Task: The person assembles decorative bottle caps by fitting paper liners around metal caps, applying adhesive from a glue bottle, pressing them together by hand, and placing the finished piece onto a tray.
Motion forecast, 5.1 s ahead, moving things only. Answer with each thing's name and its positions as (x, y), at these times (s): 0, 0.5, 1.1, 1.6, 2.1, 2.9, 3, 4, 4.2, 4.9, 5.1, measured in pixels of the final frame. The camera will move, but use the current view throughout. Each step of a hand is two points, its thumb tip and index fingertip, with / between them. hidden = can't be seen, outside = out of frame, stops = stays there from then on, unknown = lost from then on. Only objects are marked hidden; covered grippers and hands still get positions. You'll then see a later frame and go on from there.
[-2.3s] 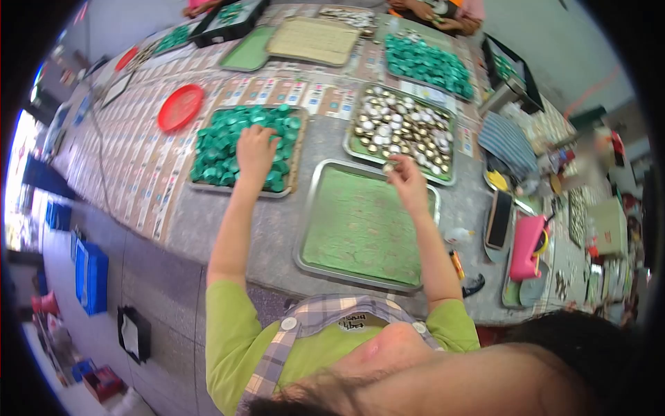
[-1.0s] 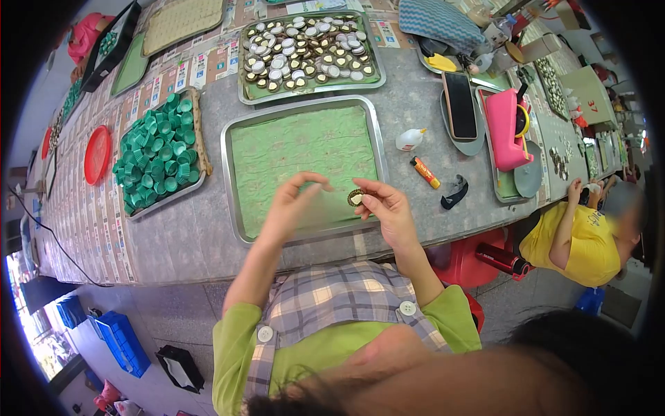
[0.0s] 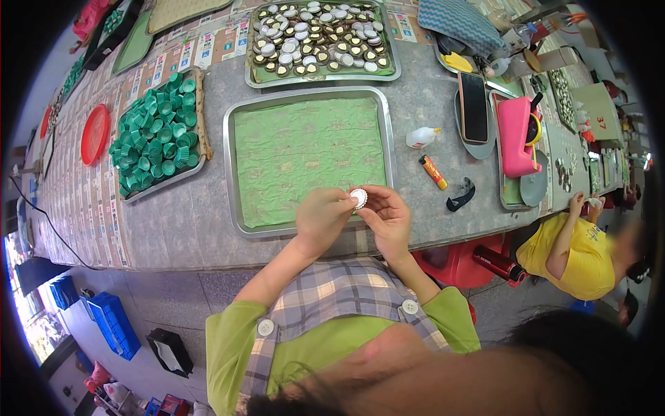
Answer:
green fluted cup liner: hidden (335, 193) (335, 194) (340, 190) (339, 189) (344, 192) (344, 193) (347, 194) (347, 196) stops
brown round cap with cream heart: (357, 199) (365, 190) (362, 194) (346, 194) (344, 193) (352, 194) (353, 194) (349, 196) stops
left hand: (354, 205)/(355, 199) (333, 198)/(342, 165) (334, 190)/(342, 162) (340, 202)/(339, 169) (336, 197)/(343, 173) (338, 196)/(347, 177) (339, 199)/(346, 177) (334, 191)/(349, 176) (334, 191)/(351, 178) (331, 185)/(355, 184) (332, 186)/(355, 185)
right hand: (358, 210)/(363, 185) (366, 202)/(368, 178) (359, 206)/(363, 182) (350, 203)/(352, 181) (348, 202)/(350, 180) (355, 204)/(359, 180) (355, 205)/(358, 180) (363, 203)/(368, 186) (357, 205)/(362, 190) (358, 204)/(356, 192) (357, 205)/(356, 193)

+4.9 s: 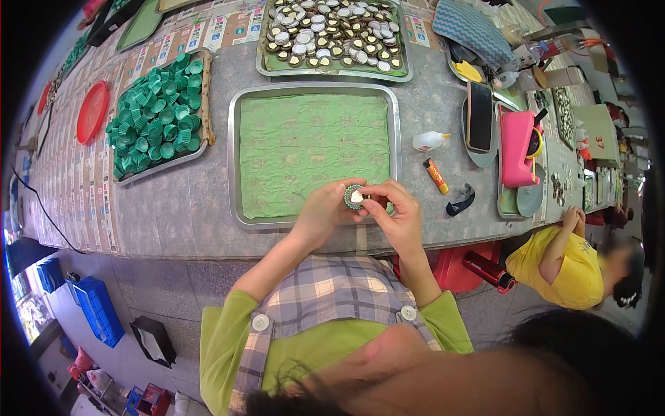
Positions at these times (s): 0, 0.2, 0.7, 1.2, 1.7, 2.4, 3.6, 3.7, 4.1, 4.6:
left hand: (340, 181)/(363, 181) (341, 182)/(362, 183) (358, 205)/(361, 181) (355, 206)/(363, 182) (352, 202)/(360, 188) (359, 207)/(363, 177) (357, 205)/(362, 176) (358, 208)/(362, 179) (353, 209)/(360, 176) (351, 212)/(360, 180)

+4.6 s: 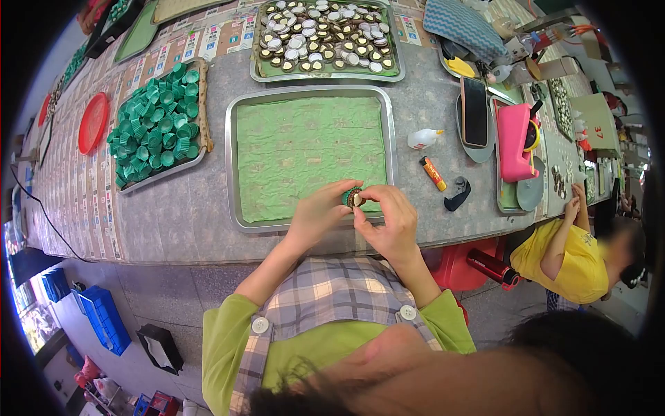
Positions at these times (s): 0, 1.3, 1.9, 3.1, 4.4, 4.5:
left hand: (347, 212)/(354, 180) (339, 206)/(352, 176) (346, 203)/(352, 175) (341, 199)/(352, 175) (346, 213)/(351, 176) (345, 213)/(351, 176)
right hand: (360, 205)/(367, 193) (380, 199)/(385, 190) unknown

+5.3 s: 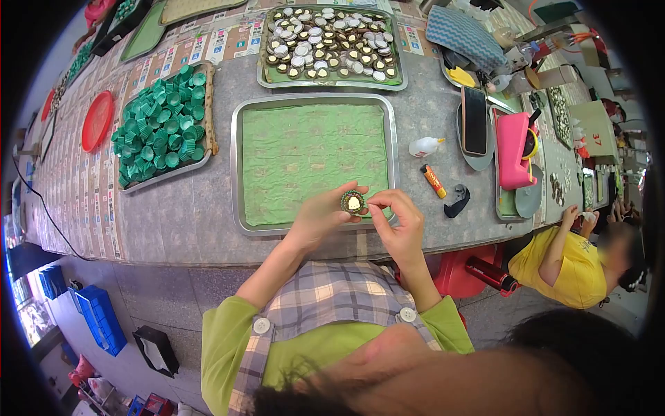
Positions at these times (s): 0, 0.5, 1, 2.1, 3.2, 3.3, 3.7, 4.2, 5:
left hand: (351, 214)/(355, 180) (349, 215)/(354, 181) (352, 216)/(358, 185) (353, 217)/(355, 185) (353, 219)/(358, 188) (353, 220)/(358, 187) (356, 223)/(362, 190) stops

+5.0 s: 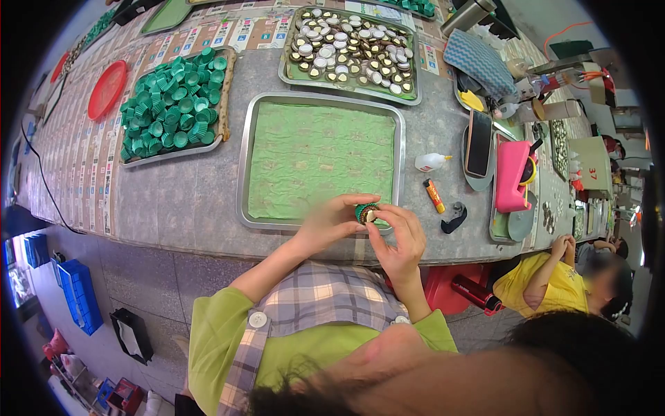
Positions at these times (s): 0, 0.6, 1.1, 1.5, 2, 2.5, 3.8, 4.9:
green fluted cup liner: (365, 212) (362, 211) (347, 216) (348, 215) (350, 213) (347, 211) stops
brown round cap with cream heart: (367, 212) (367, 213) (351, 218) (354, 218) (356, 218) (371, 215) (358, 215) (356, 213)
left hand: (361, 227)/(372, 196) (359, 226)/(368, 196) (348, 229)/(353, 201) (348, 228)/(354, 201) (349, 226)/(354, 200) (346, 216)/(351, 193) (353, 218)/(357, 197) (347, 214)/(355, 194)

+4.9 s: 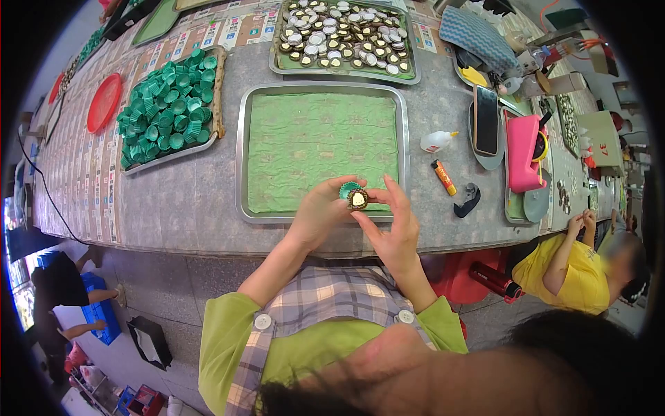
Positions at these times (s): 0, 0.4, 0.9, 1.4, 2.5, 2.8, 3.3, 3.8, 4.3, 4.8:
green fluted cup liner: (350, 192) (349, 193) (349, 191) (352, 195) (356, 200) (358, 201) (358, 203) stops
brown round cap with cream heart: (357, 199) (356, 199) (356, 200) (358, 200) (361, 204) (362, 205) (364, 207) stops
left hand: (349, 200)/(356, 179) (348, 201)/(354, 178) (349, 200)/(355, 179) (352, 206)/(357, 180) (354, 210)/(363, 184) (356, 212)/(364, 185) (357, 215)/(362, 188) (359, 214)/(364, 189) stops
right hand: (357, 212)/(386, 176) (356, 210)/(382, 175) (357, 210)/(376, 183) (360, 211)/(368, 197) (362, 214)/(368, 203) (364, 216)/(371, 205) stops

